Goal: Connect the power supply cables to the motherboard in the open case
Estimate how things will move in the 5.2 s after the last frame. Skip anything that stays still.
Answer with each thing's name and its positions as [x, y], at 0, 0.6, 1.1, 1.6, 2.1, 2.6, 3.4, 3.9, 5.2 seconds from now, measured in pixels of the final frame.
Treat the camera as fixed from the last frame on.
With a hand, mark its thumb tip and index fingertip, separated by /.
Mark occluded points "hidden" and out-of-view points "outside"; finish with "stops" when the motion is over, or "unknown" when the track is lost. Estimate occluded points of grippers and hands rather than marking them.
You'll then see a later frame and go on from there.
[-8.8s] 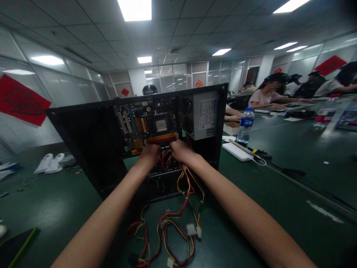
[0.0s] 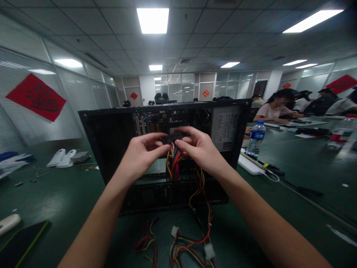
multicolored main power cable with black connector: [173, 147] [172, 147] [172, 153] [172, 160] [172, 164] [171, 161] stops
left hand: [174, 146]/[169, 137] [172, 146]/[169, 138] [173, 146]/[173, 141] [166, 153]/[170, 151] [171, 163]/[172, 160] [171, 159]/[174, 153] [170, 160]/[175, 155] [170, 159]/[171, 157] [169, 158]/[171, 157]
right hand: [173, 142]/[172, 132] [180, 140]/[170, 130] [176, 147]/[167, 145] [186, 156]/[182, 158] [180, 161]/[178, 160] [180, 161]/[178, 160] [180, 161]/[177, 160] [180, 162]/[178, 161] [178, 157]/[176, 155]

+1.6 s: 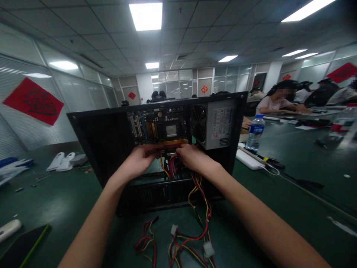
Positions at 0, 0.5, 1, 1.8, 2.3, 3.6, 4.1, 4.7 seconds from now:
left hand: [162, 152]/[166, 150] [168, 161]/[170, 158] [169, 158]/[172, 152] [168, 159]/[173, 154] [167, 158]/[169, 156] [167, 157]/[169, 156] [168, 158]/[166, 154] [165, 161]/[168, 154]
right hand: [183, 155]/[180, 157] [178, 159]/[176, 159] [178, 159]/[176, 158] [178, 160]/[175, 158] [177, 160]/[176, 160] [176, 155]/[174, 154] stops

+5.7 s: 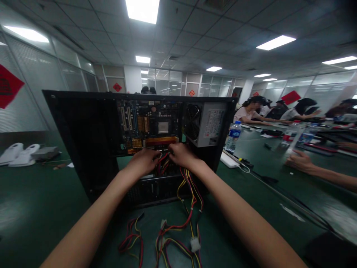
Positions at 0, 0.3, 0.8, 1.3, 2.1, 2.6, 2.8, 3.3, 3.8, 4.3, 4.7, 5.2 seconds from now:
red and yellow cable with black SATA plug: [132, 238] [132, 238] [132, 238] [132, 238] [132, 238] [132, 238] [132, 238] [154, 261] [156, 257] [133, 227] [137, 212] [163, 163]
yellow and black CPU power cable: [180, 194] [180, 194] [180, 194] [180, 194] [180, 194] [180, 194] [180, 194] [196, 206] [222, 225] [197, 192] [179, 168] [186, 219]
red and yellow cable with white Molex plugs: [177, 243] [177, 243] [177, 243] [177, 243] [177, 243] [177, 243] [177, 243] [187, 258] [180, 256] [146, 266] [150, 252] outside
left hand: [159, 159]/[162, 159] [160, 159]/[162, 160] [157, 153]/[157, 155] [159, 153]/[159, 157] [158, 154]/[159, 157] [157, 148]/[155, 150] [168, 161]/[165, 164] [205, 195]/[201, 191] [204, 186]/[202, 181] [179, 185]/[180, 183] [181, 184]/[184, 167] [175, 177]/[166, 185]

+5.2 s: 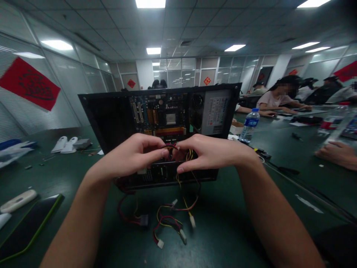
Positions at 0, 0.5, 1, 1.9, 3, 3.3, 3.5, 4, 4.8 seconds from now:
red and yellow cable with black SATA plug: [167, 148] [186, 118] [169, 129] [195, 103] [182, 153] stops
yellow and black CPU power cable: [183, 190] [188, 184] [188, 184] [181, 155] [197, 170] [192, 167] [182, 165] [173, 126] [182, 126]
left hand: [172, 156]/[167, 163] [173, 165]/[176, 140] [166, 126]/[165, 124] [185, 159]/[183, 167] [183, 183]/[198, 179] [176, 178]/[188, 179] [172, 173]/[174, 179] [159, 122]/[169, 126] [168, 129]/[175, 136]
right hand: [176, 171]/[180, 165] [199, 95]/[190, 112] [167, 132]/[161, 123] [194, 104]/[192, 105] [188, 155]/[186, 156] [188, 161]/[185, 159] [179, 161]/[184, 163] [191, 128]/[181, 128] [190, 132]/[192, 137]

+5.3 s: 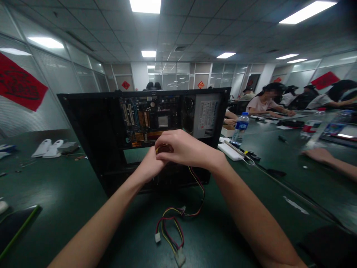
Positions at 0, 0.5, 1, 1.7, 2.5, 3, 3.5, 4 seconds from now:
yellow and black CPU power cable: [164, 149] [162, 141] [168, 144] [170, 146] [182, 158] [186, 156] hidden hidden
red and yellow cable with white Molex plugs: [171, 229] [171, 229] [171, 229] [171, 229] [171, 229] [169, 227] [157, 183] [159, 200]
left hand: [174, 158]/[176, 151] [177, 148]/[173, 139] [185, 151]/[179, 139] [180, 147]/[177, 140] [198, 178]/[198, 165] [187, 169]/[189, 166] [170, 150]/[173, 156] [173, 144]/[174, 149]
right hand: [160, 156]/[156, 153] [176, 142]/[166, 142] [175, 138]/[175, 145] [175, 140]/[175, 143] [179, 157]/[185, 159] [192, 158]/[190, 157] unknown

